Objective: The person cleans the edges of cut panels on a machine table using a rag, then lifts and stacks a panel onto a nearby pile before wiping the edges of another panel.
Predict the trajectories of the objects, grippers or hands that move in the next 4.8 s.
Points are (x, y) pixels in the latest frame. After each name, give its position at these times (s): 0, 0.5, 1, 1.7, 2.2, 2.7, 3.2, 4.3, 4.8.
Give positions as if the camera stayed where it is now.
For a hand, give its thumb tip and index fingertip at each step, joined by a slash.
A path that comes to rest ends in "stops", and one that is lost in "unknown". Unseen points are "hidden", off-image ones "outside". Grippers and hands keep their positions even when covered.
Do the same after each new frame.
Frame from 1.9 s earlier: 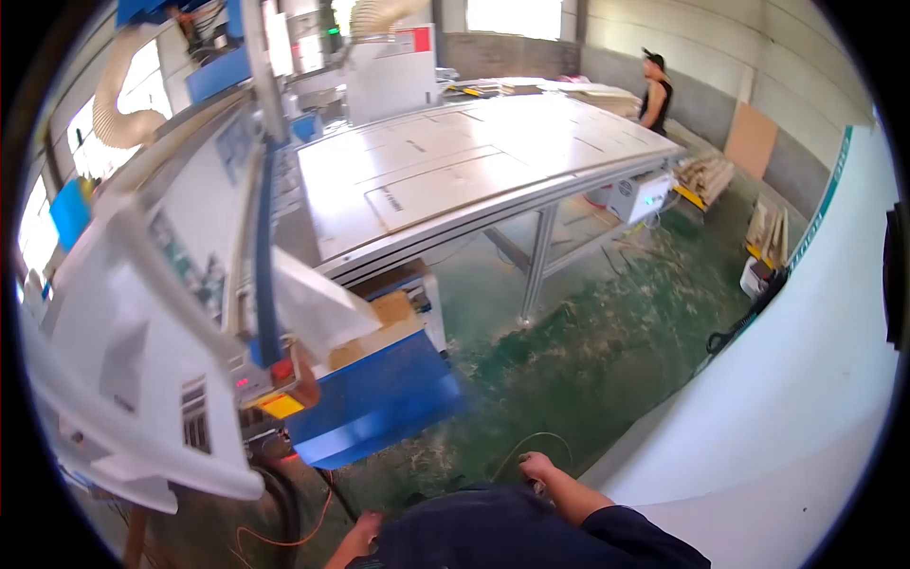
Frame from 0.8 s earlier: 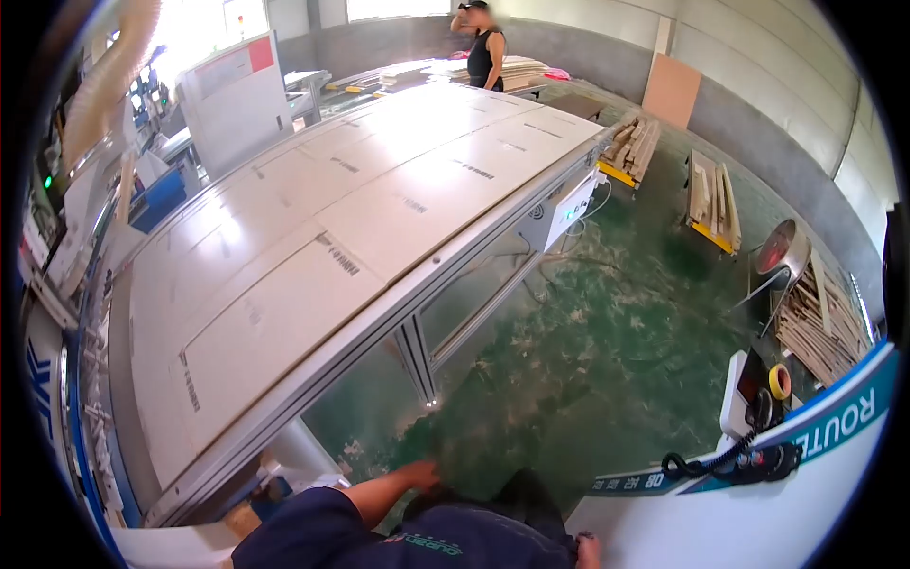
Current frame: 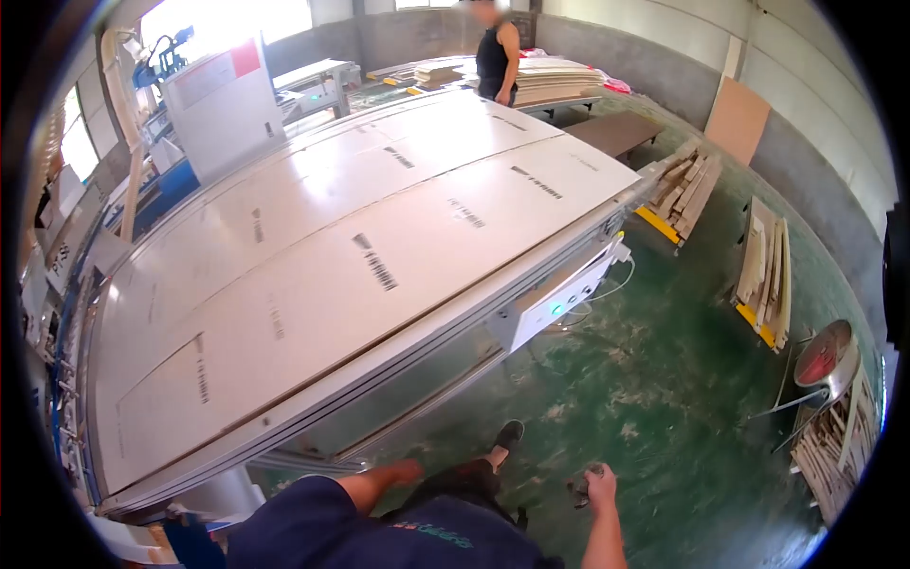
dark gray glove-like rag: (580, 488) (686, 403) (738, 341) (710, 228) (666, 169) (648, 158) (639, 151) stops
left hand: (418, 480)/(417, 479) (597, 341)/(589, 341) (639, 312)/(632, 318) (679, 211)/(673, 218) (662, 159)/(654, 162) (642, 170)/(638, 166) stops
right hand: (587, 476)/(591, 469) (644, 472)/(642, 472) (738, 330)/(738, 330) (711, 218)/(705, 220) (667, 165)/(656, 163) (648, 152)/(639, 152) (638, 148)/(629, 147) stops

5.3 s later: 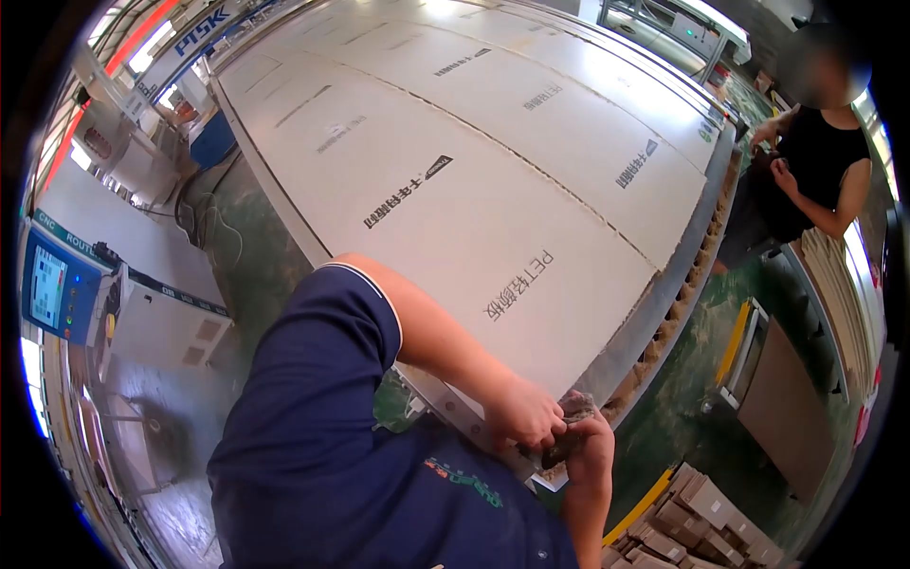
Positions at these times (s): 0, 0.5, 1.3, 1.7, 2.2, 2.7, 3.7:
dark gray glove-like rag: (569, 427) (564, 436) (554, 492) (563, 535) (562, 535) (569, 403) (615, 364)
long white cut panel with printed logos: (415, 202) (405, 195) (402, 218) (406, 268) (415, 250) (354, 214) (354, 214)
left hand: (503, 441)/(521, 441) (484, 411)/(496, 391) (329, 283)/(342, 281) (344, 342)/(357, 337) (340, 330)/(353, 329) (295, 332)/(310, 335) (257, 239)/(263, 232)
right hand: (574, 426)/(574, 394) (574, 413)/(572, 400) (568, 467)/(562, 454) (576, 517)/(577, 509) (568, 550)/(605, 516) (545, 424)/(555, 415) (582, 363)/(603, 374)

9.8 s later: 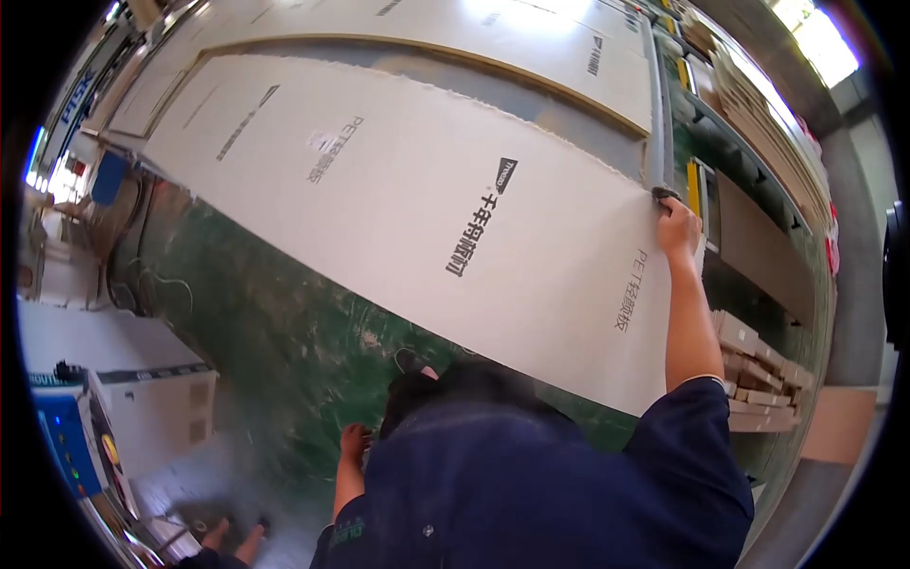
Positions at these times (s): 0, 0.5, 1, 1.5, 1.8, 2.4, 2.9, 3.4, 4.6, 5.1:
dark gray glove-like rag: (664, 198) (607, 158) (626, 169) (721, 238) (711, 233) (709, 254) (735, 256) (765, 253) (728, 308) (704, 328)
left hand: (361, 424)/(364, 423) (354, 391)/(356, 392) (370, 391)/(371, 392) (389, 385)/(388, 382) (441, 351)/(443, 344) (490, 365)/(493, 338) (482, 366)/(484, 340) (480, 363)/(484, 345) (718, 317)/(708, 309) (689, 388)/(709, 360)
right hand: (665, 204)/(662, 197) (624, 179)/(616, 172) (647, 192)/(640, 191) (727, 240)/(728, 233) (709, 240)/(712, 230) (707, 261)/(707, 252) (736, 257)/(735, 250) (783, 266)/(780, 264) (751, 311)/(752, 306) (718, 334)/(714, 322)

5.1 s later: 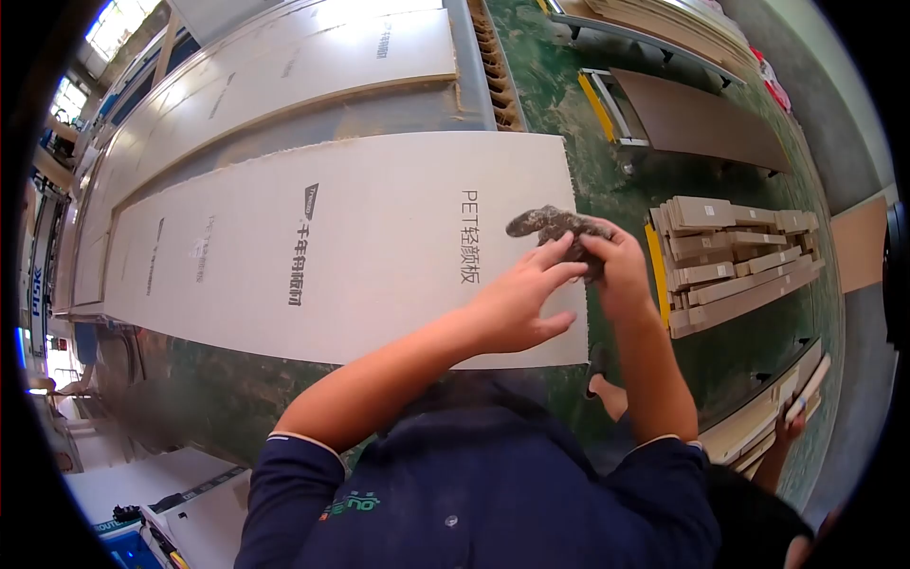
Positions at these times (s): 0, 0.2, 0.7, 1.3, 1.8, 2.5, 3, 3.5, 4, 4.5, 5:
dark gray glove-like rag: (557, 232) (623, 161) (569, 150) (579, 149) (562, 128) (573, 185) (579, 219) (581, 392) (578, 363) (574, 379) (504, 379)
left hand: (564, 313)/(577, 267) (499, 317)/(508, 275) (436, 369)/(449, 301) (436, 367)/(447, 302) (438, 365)/(446, 301) (441, 362)/(446, 300) (441, 363)/(448, 302) (443, 366)/(447, 304) (372, 406)/(364, 367) (302, 421)/(293, 395) (308, 411)/(297, 386)
right hand: (591, 228)/(582, 217) (631, 166)/(629, 154) (566, 148)/(565, 145) (580, 136)/(584, 130) (560, 139)/(559, 136) (573, 182)/(571, 175) (582, 215)/(577, 208) (603, 378)/(596, 367) (572, 363)/(578, 353) (571, 374)/(577, 365) (496, 383)/(502, 370)

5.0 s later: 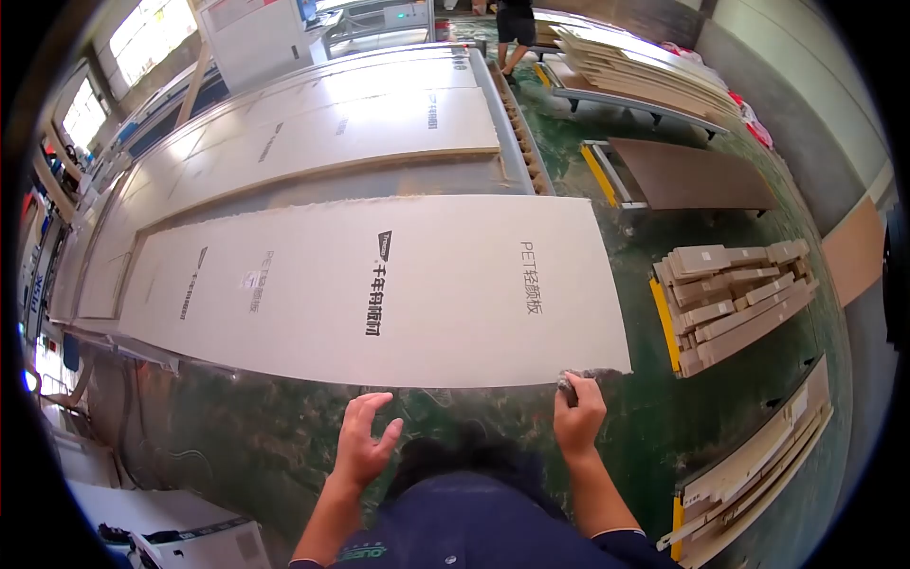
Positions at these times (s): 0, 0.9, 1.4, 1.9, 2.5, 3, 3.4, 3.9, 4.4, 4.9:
dark gray glove-like rag: (572, 384) (474, 403) (277, 380) (190, 357) (132, 336) (120, 307) (144, 249) (146, 239) (136, 254) (131, 268)
left hand: (396, 424)/(387, 400) (236, 474)/(227, 460) (191, 454)/(185, 439) (159, 437)/(156, 426) (124, 406)/(124, 398) (112, 391)/(112, 384) (112, 370)/(112, 364) (116, 352)/(118, 350) stops
right hand: (565, 389)/(570, 376) (473, 384)/(476, 380) (273, 378)/(277, 368) (186, 361)/(188, 352) (127, 340)/(129, 336) (117, 294)/(119, 294) (142, 255)/(144, 252) (145, 241)/(147, 238) (135, 263)/(137, 261) (131, 276)/(132, 274)

